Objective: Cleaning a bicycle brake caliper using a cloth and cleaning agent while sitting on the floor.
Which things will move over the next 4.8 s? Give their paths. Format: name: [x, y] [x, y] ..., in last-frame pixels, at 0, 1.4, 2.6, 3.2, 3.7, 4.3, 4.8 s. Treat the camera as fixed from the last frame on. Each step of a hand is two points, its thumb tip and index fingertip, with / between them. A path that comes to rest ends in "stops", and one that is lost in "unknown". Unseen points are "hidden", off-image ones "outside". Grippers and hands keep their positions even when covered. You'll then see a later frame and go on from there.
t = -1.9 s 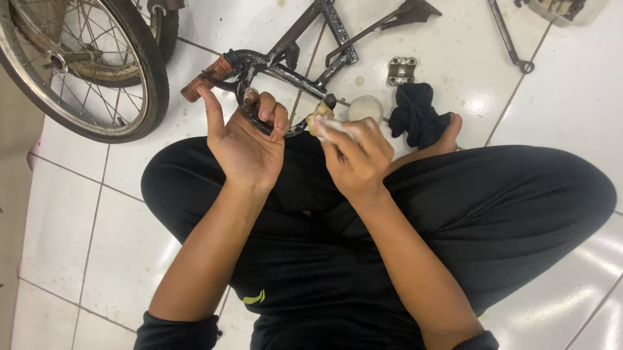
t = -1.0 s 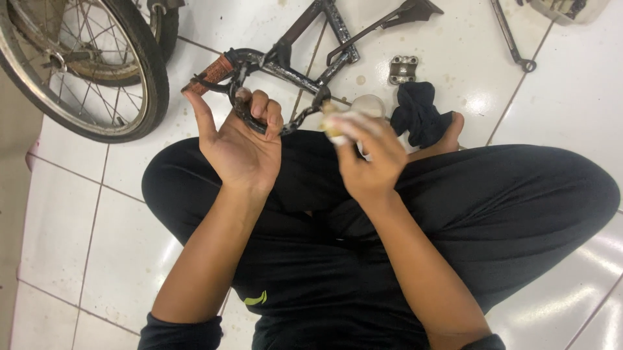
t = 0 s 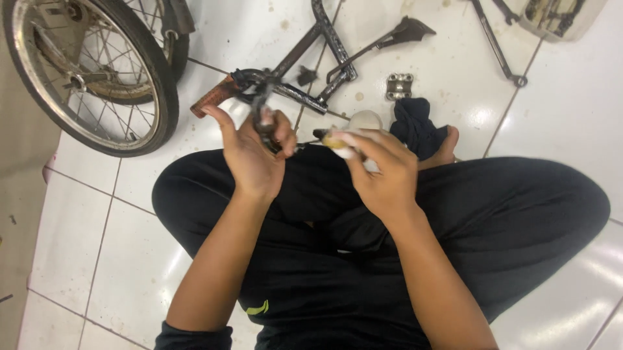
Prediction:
dark metal brake caliper: [267, 122] [320, 126] [317, 133] [305, 135] [294, 144] [306, 126] [316, 101]
small yellow soapy sponge: [334, 140] [310, 151] [326, 131] [333, 118] [295, 126] [337, 102] [360, 90]
left hand: [198, 111]/[264, 121] [243, 125]/[327, 133] [267, 109]/[310, 157] [247, 115]/[309, 154] [239, 126]/[309, 150] [246, 117]/[309, 153] [265, 93]/[314, 128]
right hand: [338, 140]/[339, 131] [317, 151]/[311, 149] [338, 138]/[331, 137] [347, 123]/[341, 124] [310, 128]/[297, 122] [354, 107]/[340, 98] [374, 99]/[365, 95]

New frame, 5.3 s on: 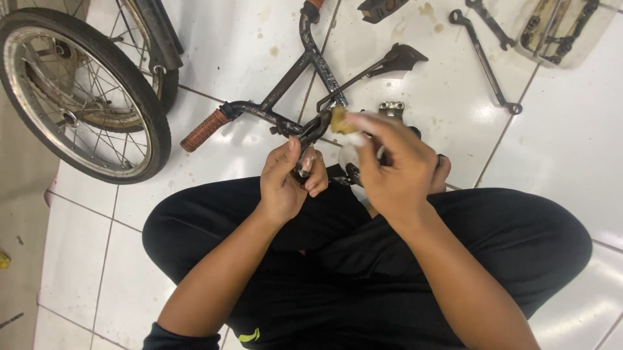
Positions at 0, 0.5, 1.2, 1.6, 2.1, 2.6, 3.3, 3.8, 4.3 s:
dark metal brake caliper: [310, 138] [300, 141] [304, 132] [310, 132] [300, 161] [304, 157] [294, 136] [285, 138] [283, 148]
small yellow soapy sponge: [342, 121] [315, 142] [299, 145] [290, 157] [295, 143] [296, 141] [303, 146] [347, 113] [348, 131]
left hand: [286, 137]/[306, 167] [293, 142]/[297, 173] [276, 135]/[321, 159] [244, 137]/[309, 162] [232, 143]/[319, 173] [242, 138]/[326, 167] [226, 137]/[304, 162] [211, 135]/[293, 165] [208, 138]/[285, 173]
right hand: [353, 127]/[348, 120] [328, 148]/[320, 142] [307, 150]/[296, 145] [307, 155]/[294, 154] [317, 143]/[300, 154] [320, 142]/[304, 151] [332, 144]/[311, 147] [363, 115]/[358, 104] [363, 137]/[356, 121]

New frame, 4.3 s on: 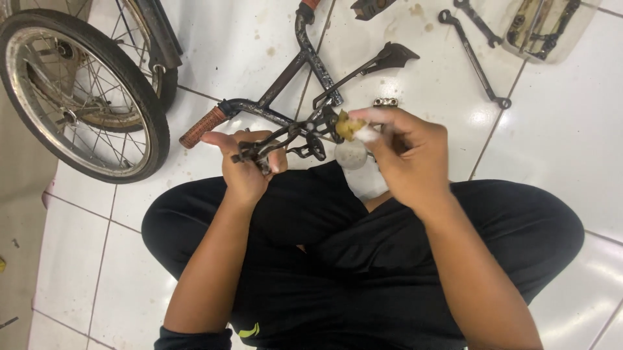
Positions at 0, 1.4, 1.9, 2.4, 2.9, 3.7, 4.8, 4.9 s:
dark metal brake caliper: [283, 142] [302, 135] [304, 130] [300, 141] [303, 142] [305, 130] [302, 131] [300, 132]
small yellow soapy sponge: [349, 125] [320, 124] [313, 146] [327, 130] [335, 135] [347, 119] [324, 139] [323, 139]
left hand: [208, 130]/[284, 167] [220, 126]/[336, 131] [223, 135]/[329, 134] [233, 124]/[319, 159] [281, 126]/[313, 159] [290, 118]/[320, 132] [299, 130]/[308, 131] [292, 130]/[307, 131]
right hand: [363, 131]/[356, 115] [336, 131]/[327, 126] [330, 142]/[322, 137] [346, 130]/[333, 130] [350, 134]/[339, 120] [360, 127]/[353, 103] [339, 134]/[325, 128] [339, 133]/[325, 127]

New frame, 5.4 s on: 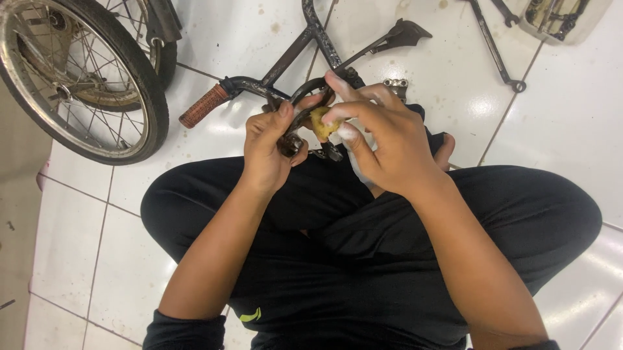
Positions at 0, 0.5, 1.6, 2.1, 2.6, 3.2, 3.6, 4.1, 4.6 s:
dark metal brake caliper: [304, 109] [307, 101] [303, 99] [293, 89] [290, 82] [284, 91] [281, 88] [261, 88] [257, 88]
small yellow soapy sponge: [323, 122] [304, 125] [291, 143] [295, 137] [303, 108] [284, 154] [285, 149] [298, 137] [324, 125]
left hand: [282, 105]/[313, 116] [278, 98]/[319, 98] [247, 94]/[321, 78] [231, 95]/[306, 61] [235, 106]/[295, 57] [226, 96]/[290, 57] [224, 91]/[288, 63] [204, 92]/[262, 54] [202, 96]/[255, 57]
right hand: [338, 131]/[330, 117] [317, 132]/[306, 125] [311, 140]/[295, 143] [317, 137]/[300, 132] [311, 119]/[305, 106] [297, 147]/[285, 142] [297, 151]/[284, 145] [315, 134]/[303, 129] [331, 135]/[330, 123]

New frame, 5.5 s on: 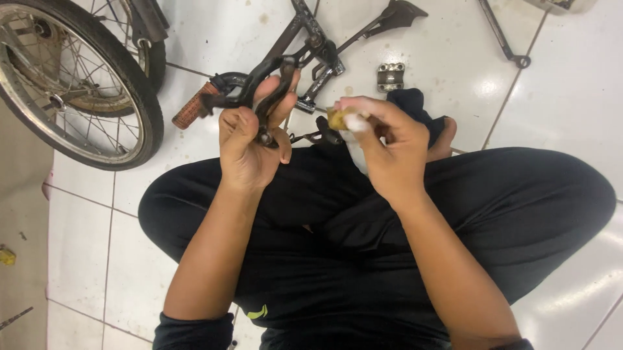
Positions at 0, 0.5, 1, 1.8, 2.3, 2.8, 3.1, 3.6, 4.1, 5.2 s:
dark metal brake caliper: [268, 95] [267, 97] [269, 102] [274, 98] [280, 100] [294, 110] [273, 96] [240, 93] [250, 95] [292, 95]
small yellow soapy sponge: [339, 119] [330, 131] [341, 129] [329, 131] [341, 125] [341, 110] [336, 110] [313, 135] [302, 141] [297, 143]
left hand: [247, 113]/[275, 87] [243, 102]/[273, 89] [254, 121]/[276, 100] [251, 111]/[272, 101] [260, 113]/[281, 106] [276, 114]/[299, 111] [254, 92]/[282, 88] [214, 84]/[234, 57] [226, 101]/[252, 66] [261, 103]/[297, 75]
right hand: [348, 124]/[344, 103] [338, 130]/[329, 115] [349, 128]/[338, 107] [330, 130]/[329, 119] [349, 124]/[344, 117] [352, 111]/[353, 103] [342, 108]/[342, 94] [318, 134]/[321, 122] [305, 149]/[311, 139] [307, 144]/[303, 138]

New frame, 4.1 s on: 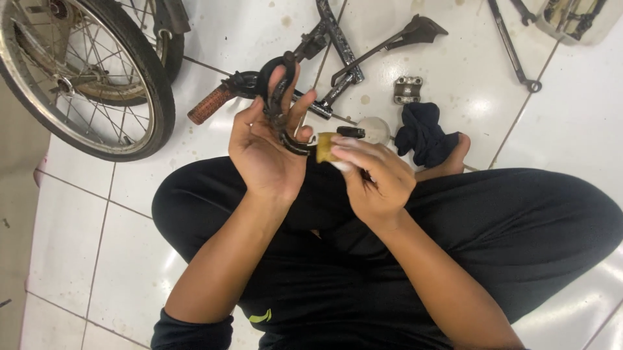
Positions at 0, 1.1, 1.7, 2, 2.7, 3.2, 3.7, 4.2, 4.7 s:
dark metal brake caliper: [278, 99] [321, 102] [339, 113] [343, 123] [348, 133] [352, 130] [348, 120] [346, 133] [346, 142]
small yellow soapy sponge: [327, 148] [325, 150] [343, 139] [368, 123] [388, 107] [351, 134] [333, 144] [396, 111] [382, 118]
left hand: [255, 104]/[282, 71] [291, 108]/[327, 83] [305, 117]/[340, 113] [311, 108]/[356, 109] [320, 116]/[362, 115] [325, 115]/[352, 132] [316, 115]/[345, 134] [310, 116]/[354, 130] [322, 126]/[358, 132]
right hand: [329, 156]/[337, 147] [335, 152]/[332, 146] [345, 145]/[350, 136] [374, 126]/[377, 118] [393, 113]/[396, 105] [361, 134]/[366, 124] [346, 143]/[347, 139] [404, 117]/[406, 109] [391, 120]/[391, 113]

